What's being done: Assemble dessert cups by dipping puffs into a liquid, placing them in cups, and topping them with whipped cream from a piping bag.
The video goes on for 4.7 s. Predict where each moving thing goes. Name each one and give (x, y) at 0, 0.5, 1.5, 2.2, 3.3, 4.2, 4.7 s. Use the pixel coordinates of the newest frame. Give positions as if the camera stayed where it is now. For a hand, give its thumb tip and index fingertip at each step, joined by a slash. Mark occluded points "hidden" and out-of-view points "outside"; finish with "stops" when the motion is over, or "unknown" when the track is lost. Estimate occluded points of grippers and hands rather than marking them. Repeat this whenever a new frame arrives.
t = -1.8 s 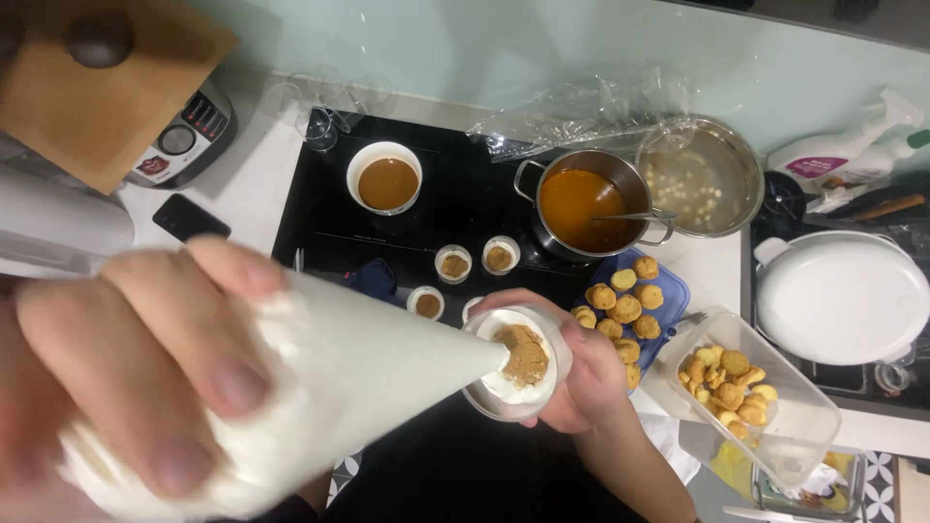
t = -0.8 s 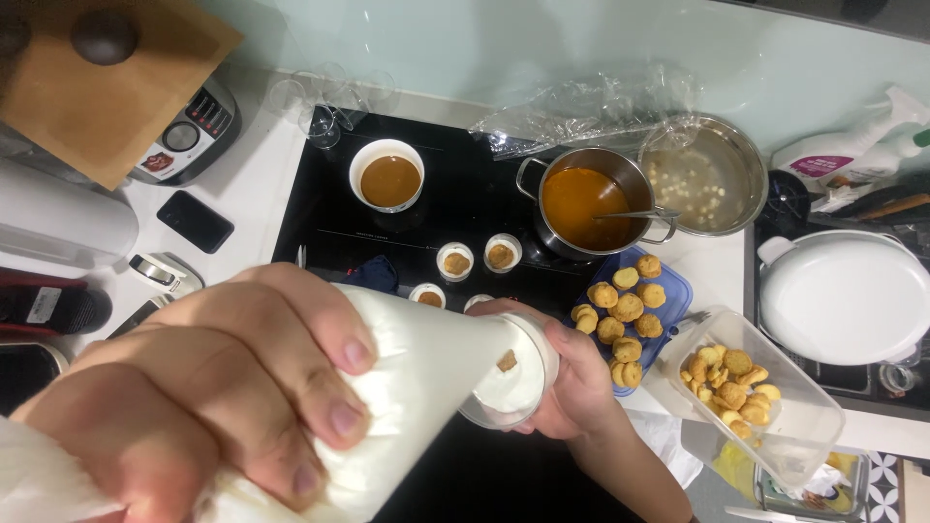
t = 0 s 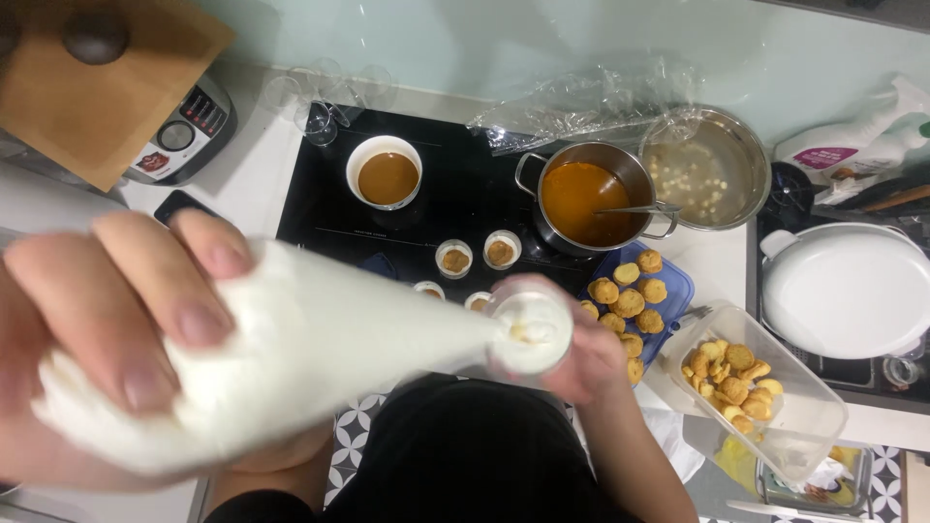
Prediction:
piping bag of whipped cream: (283, 349) (297, 277) (327, 296) (336, 322) (330, 310) (382, 387) (398, 420)
clear dessert cup: (529, 331) (529, 302) hidden (537, 295) stops
clear dessert cup: (478, 304) (478, 304) (495, 332) (497, 347) (498, 360) (510, 369) (507, 362)
left hand: (26, 415)/(80, 422) (158, 276)/(244, 291) (4, 276)/(181, 324) outside/(149, 342) (30, 162)/(168, 283) outside/(155, 521) outside
right hand: (579, 330)/(504, 290) (526, 328)/(536, 279) (470, 380)/(537, 278) (525, 413)/(507, 275) (558, 306)/(464, 303) (567, 311)/(485, 308) (553, 305)/(473, 316)

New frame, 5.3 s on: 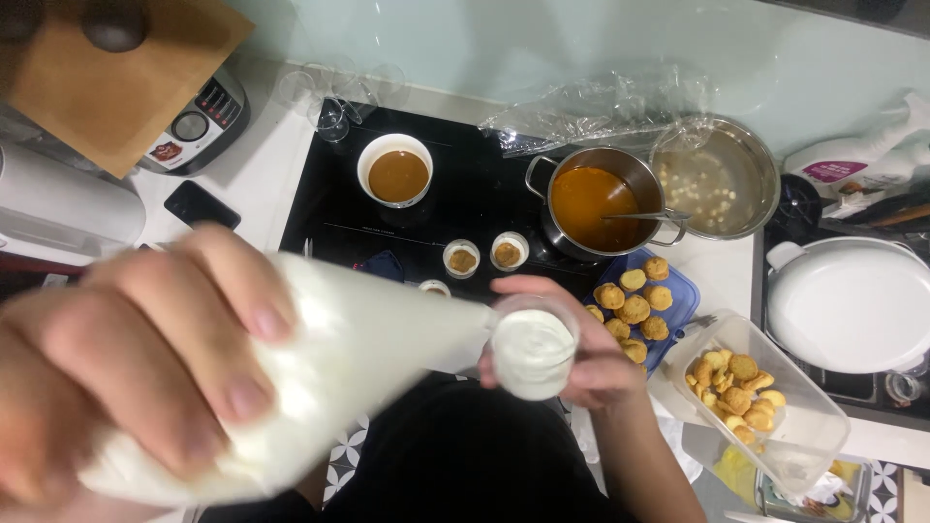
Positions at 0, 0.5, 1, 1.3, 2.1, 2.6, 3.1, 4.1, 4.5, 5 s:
piping bag of whipped cream: (305, 370) (287, 289) (283, 308) (347, 314) (359, 324) (355, 334) (362, 313) (408, 390) (423, 421) (414, 393)
clear dessert cup: (532, 346) (491, 318) stops
clear dessert cup: (509, 251) (509, 251) (506, 251) (485, 284) (530, 346) (524, 365) (516, 369) (512, 369) (504, 359) (505, 358)
left hand: (47, 429)/(130, 419) (248, 281)/(279, 313) (67, 312)/(223, 314) outside/(206, 357) (13, 274)/(188, 345) (23, 233)/(189, 323) (61, 175)/(202, 278) outside/(202, 516) outside/(204, 519) outside
right hand: (579, 374)/(498, 286) (494, 345)/(495, 293) (497, 268)/(512, 225) (470, 332)/(519, 246) (515, 409)/(520, 278) (565, 371)/(502, 290) (566, 326)/(458, 306) (560, 321)/(477, 312) (552, 309)/(468, 311) (548, 312)/(467, 313)

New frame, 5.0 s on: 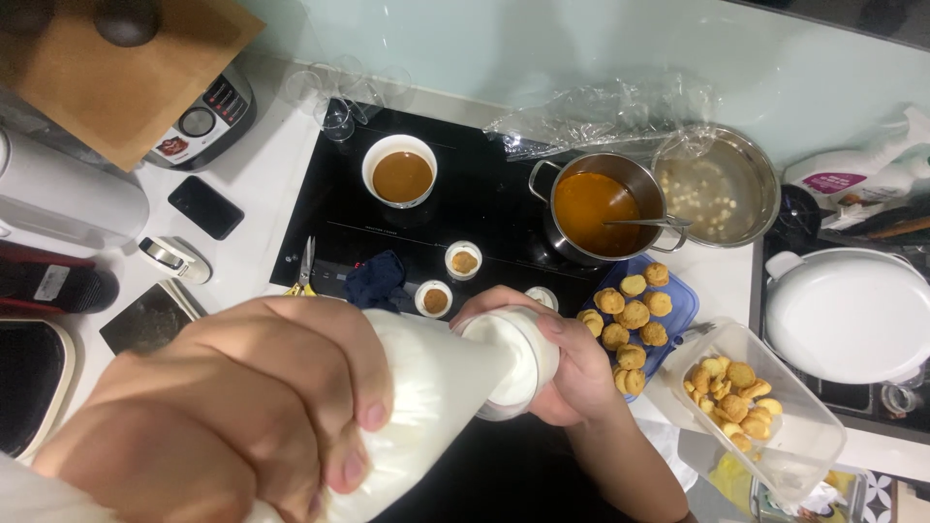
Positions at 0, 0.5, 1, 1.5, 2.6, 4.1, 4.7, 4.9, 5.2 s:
piping bag of whipped cream: (414, 392) (276, 277) (288, 270) (340, 284) (352, 308) (348, 323) (412, 386) (427, 407) (403, 378)
clear dessert cup: (506, 360) (516, 262) stops
clear dessert cup: (464, 260) (464, 260) (464, 260) (458, 283) (491, 342) (497, 362) (512, 350) (506, 345) (508, 353)
left hand: outside/(191, 516) (142, 213)/(210, 184) (133, 255)/(228, 271) (29, 287)/(210, 296) (37, 219)/(187, 294) (71, 180)/(183, 291) (322, 498)/(236, 485) (321, 506)/(255, 487) outside/(239, 492)
right hand: (548, 317)/(468, 316) (513, 285)/(522, 241) (472, 289)/(474, 228) (449, 334)/(487, 229) (545, 351)/(510, 273) (539, 297)/(451, 318) (569, 310)/(483, 294) (566, 304)/(482, 291) (557, 310)/(473, 303)

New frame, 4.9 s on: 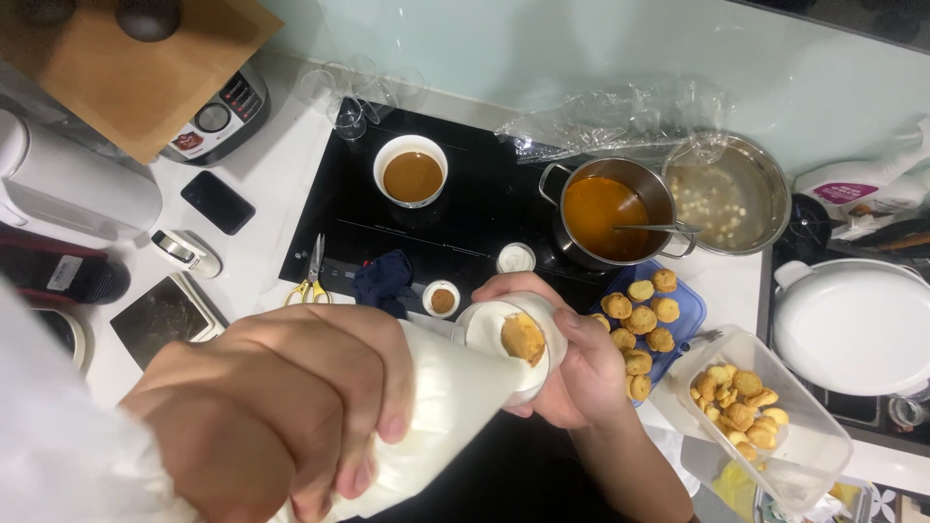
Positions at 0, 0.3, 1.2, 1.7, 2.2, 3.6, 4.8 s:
piping bag of whipped cream: (429, 407) (406, 376) (300, 272) (459, 226) (588, 309) (354, 287) (370, 307)
clear dessert cup: (509, 349) (510, 356) (463, 240) (463, 247) (462, 257) stops
clear dessert cup: (440, 298) (440, 298) (440, 298) (440, 298) (440, 298) (494, 318) (498, 340)
left hand: (322, 502)/(256, 481) outside/(240, 486) (262, 221)/(305, 209) (443, 243)/(449, 257) (560, 330)/(549, 297) (113, 261)/(238, 301) (143, 187)/(238, 297)
right hand: (569, 308)/(485, 294) (560, 314)/(476, 306) (464, 262)/(464, 217) (549, 195)/(458, 176) (737, 219)/(691, 285) (471, 383)/(534, 279) (563, 364)/(503, 274)

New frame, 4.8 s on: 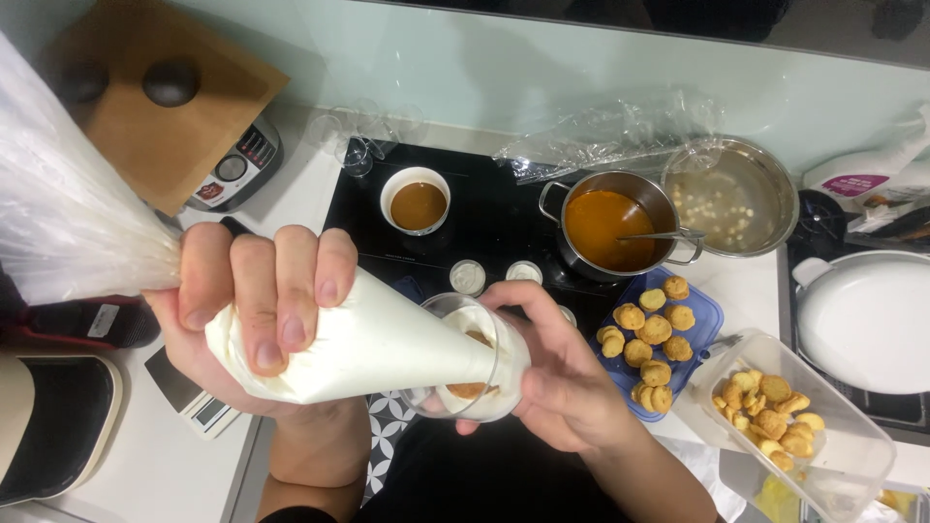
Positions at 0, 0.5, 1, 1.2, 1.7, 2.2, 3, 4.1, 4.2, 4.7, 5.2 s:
piping bag of whipped cream: (349, 337) (354, 337) (353, 343) (349, 347) (277, 417) (278, 447) (327, 310) (349, 234) stops
clear dessert cup: (468, 360) (471, 363) (481, 370) (482, 372) (491, 385) (490, 375) (543, 340) (795, 403) (809, 404) (801, 387) (766, 368)
left hand: (138, 245)/(220, 337) (178, 234)/(226, 323) (195, 218)/(225, 317) (181, 227)/(221, 317) outside/(233, 519) outside (351, 284)/(313, 259) (588, 357)/(585, 343) (601, 351)/(596, 335) (580, 357)/(601, 329) (596, 358)/(614, 335)
right hand: (533, 380)/(483, 295) (539, 356)/(470, 295) (532, 308)/(443, 359) (526, 313)/(442, 373) (551, 344)/(464, 329) (548, 329)/(462, 328) (584, 366)/(544, 303) (763, 429)/(808, 381) (775, 431)/(822, 384) (766, 416)/(805, 362) (734, 398)/(768, 342)

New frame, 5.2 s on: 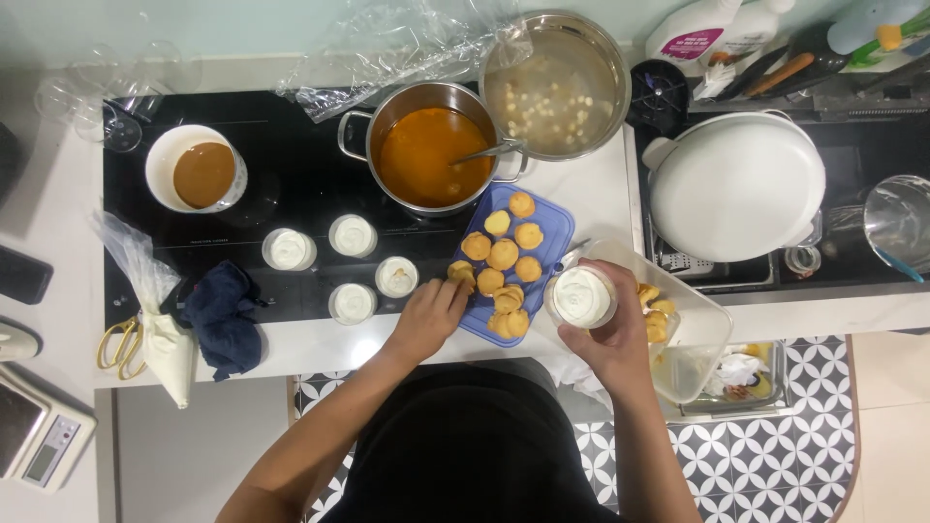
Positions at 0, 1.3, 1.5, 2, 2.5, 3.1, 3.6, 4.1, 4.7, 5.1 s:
clear dessert cup: (581, 296) (476, 257) (469, 257) (424, 246) (418, 250) (397, 250) (348, 268) (318, 295) (262, 330) (290, 317)
round golden puff: (461, 276) (247, 167) (228, 162) (243, 171) (241, 172) (227, 159) (323, 275) (270, 307) (249, 337) (284, 319)
left hand: (452, 307)/(465, 280) (251, 175)/(236, 169) (233, 158)/(219, 158) (250, 180)/(245, 166) (253, 176)/(246, 172) (240, 161)/(236, 154) (339, 278)/(332, 267) (285, 321)/(282, 305) (200, 352)/(190, 336) (167, 349)/(158, 331)
right hand: (560, 330)/(587, 265) (460, 286)/(481, 225) (457, 293)/(471, 225) (415, 284)/(418, 210) (409, 290)/(413, 213) (398, 291)/(390, 219) (358, 306)/(343, 225) (328, 338)/(300, 256) (270, 368)/(234, 299) (298, 343)/(279, 296)

